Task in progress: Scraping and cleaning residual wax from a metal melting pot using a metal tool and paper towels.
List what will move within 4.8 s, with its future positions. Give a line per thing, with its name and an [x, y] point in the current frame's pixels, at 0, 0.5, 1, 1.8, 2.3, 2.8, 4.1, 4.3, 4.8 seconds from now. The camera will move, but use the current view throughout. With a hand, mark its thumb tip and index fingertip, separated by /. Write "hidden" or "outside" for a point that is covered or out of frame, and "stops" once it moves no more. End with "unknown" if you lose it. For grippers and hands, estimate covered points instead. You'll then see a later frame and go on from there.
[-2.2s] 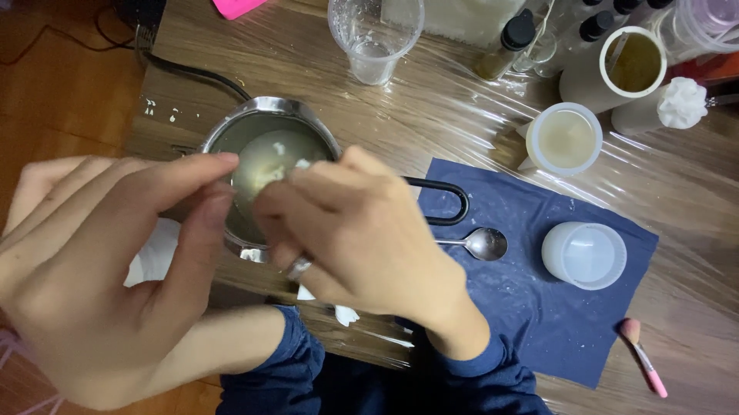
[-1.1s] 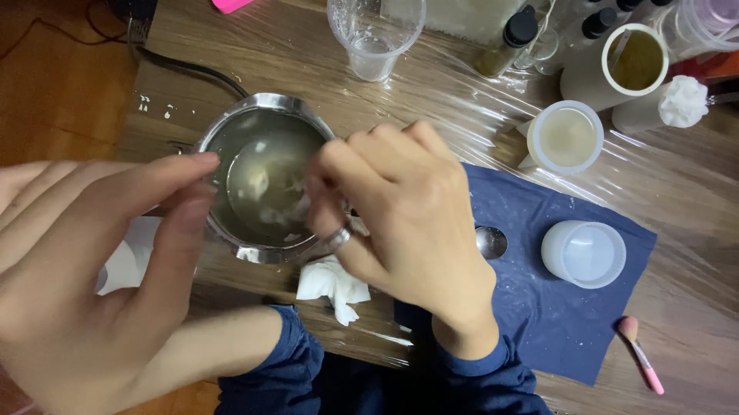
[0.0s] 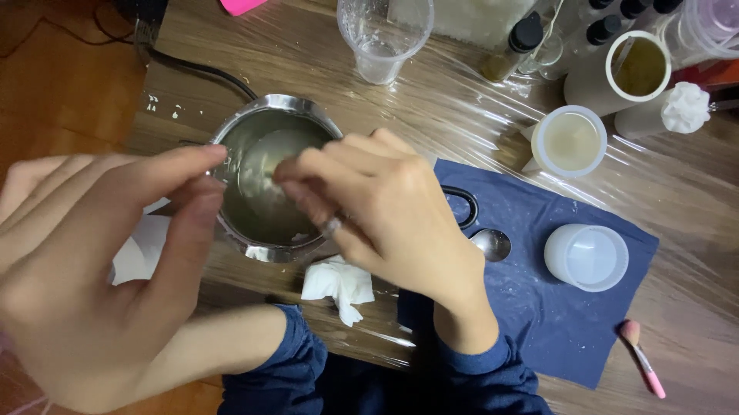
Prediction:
thin metal spatula: hidden hidden hidden hidden hidden hidden [319, 180] [308, 190] [310, 196]
left hand: [205, 184]/[216, 164] [206, 182]/[217, 161] [224, 197]/[211, 165] unknown
right hand: [315, 186]/[300, 188] [338, 194]/[332, 194] [343, 194]/[316, 194] [323, 208]/[310, 208] [332, 194]/[325, 195] [318, 185]/[316, 185] [314, 172]/[309, 185] [301, 187]/[295, 191] [291, 192]/[299, 202]

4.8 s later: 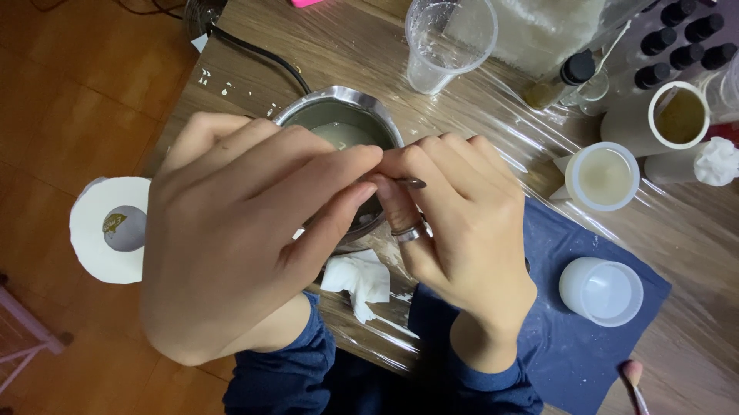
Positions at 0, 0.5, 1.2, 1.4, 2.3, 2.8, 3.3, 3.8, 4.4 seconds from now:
thin metal spatula: [398, 181] [405, 165] [417, 147] [441, 155] [417, 156] [380, 144] [404, 156] [354, 164] hidden
left hand: [357, 162]/[367, 164] [348, 157]/[363, 164] [343, 161]/[356, 124] [342, 160]/[354, 128] [347, 167]/[352, 132] [335, 170]/[342, 127] [319, 163]/[324, 134] [317, 166]/[323, 139] [323, 148]/[328, 157]
right hand: [385, 173]/[383, 185] [399, 157]/[394, 170] [415, 139]/[401, 148] [431, 147]/[413, 159] [402, 151]/[396, 158] [376, 144]/[369, 148] [429, 154]/[407, 166] [404, 184]/[374, 190] [353, 199]/[363, 212]

